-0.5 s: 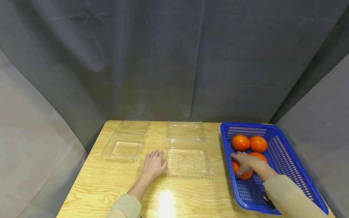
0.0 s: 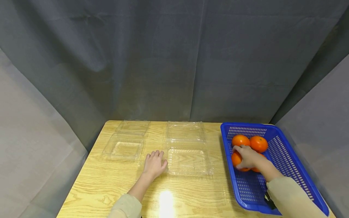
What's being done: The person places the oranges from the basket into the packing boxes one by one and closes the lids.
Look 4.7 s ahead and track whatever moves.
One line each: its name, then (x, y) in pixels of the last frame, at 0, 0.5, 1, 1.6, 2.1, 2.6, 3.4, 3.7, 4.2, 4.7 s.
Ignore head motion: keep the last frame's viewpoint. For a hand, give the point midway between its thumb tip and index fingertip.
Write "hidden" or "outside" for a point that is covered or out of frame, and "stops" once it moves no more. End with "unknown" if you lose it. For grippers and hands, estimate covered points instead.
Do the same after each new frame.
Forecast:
orange: (240, 161) (240, 145) (232, 137) (214, 132) (198, 132) (187, 133) (177, 144) (176, 148) (176, 151) (175, 151)
right hand: (238, 157) (239, 143) (232, 135) (215, 131) (199, 131) (190, 132) (179, 142) (179, 146) (178, 148) (177, 148)

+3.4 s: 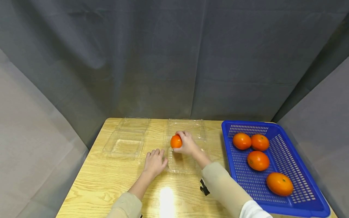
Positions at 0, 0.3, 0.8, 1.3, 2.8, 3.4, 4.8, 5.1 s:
orange: (177, 142) (176, 146) (176, 149) stops
right hand: (180, 141) (179, 144) (179, 147) (178, 146) (178, 144) (186, 129) (233, 132) (244, 138)

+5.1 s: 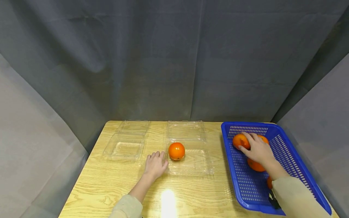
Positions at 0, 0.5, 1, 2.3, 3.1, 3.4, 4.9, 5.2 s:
orange: (257, 163) (257, 163) (257, 161) (256, 159) (249, 147) (245, 141) (202, 140) (196, 145)
right hand: (244, 138) (254, 152) (254, 156) (254, 153) (248, 142) (245, 136) (202, 138) (197, 144)

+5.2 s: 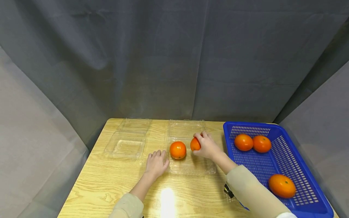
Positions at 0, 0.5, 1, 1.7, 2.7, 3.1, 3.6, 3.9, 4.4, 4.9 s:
orange: (197, 145) (191, 154) (189, 159) (189, 161) stops
right hand: (198, 143) (192, 152) (190, 155) (189, 158) (196, 150) (210, 143) (230, 141) (241, 144) (262, 150) (274, 159)

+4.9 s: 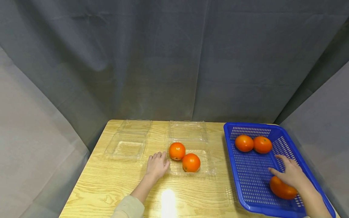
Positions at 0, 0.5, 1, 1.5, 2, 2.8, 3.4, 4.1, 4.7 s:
orange: (283, 188) (282, 187) (281, 187) (281, 187) (281, 183) (274, 164) (256, 150) (235, 142) (216, 142)
right hand: (275, 160) (277, 174) (277, 178) (277, 179) (278, 176) (271, 159) (254, 147) (234, 140) (216, 140)

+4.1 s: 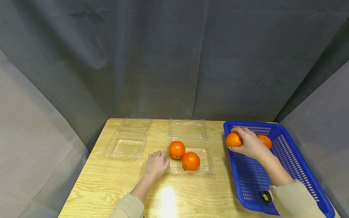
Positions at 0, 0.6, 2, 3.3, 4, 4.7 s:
orange: (236, 141) (216, 140) (201, 146) (199, 152) stops
right hand: (234, 139) (216, 138) (202, 145) (200, 152) (200, 152) (201, 142)

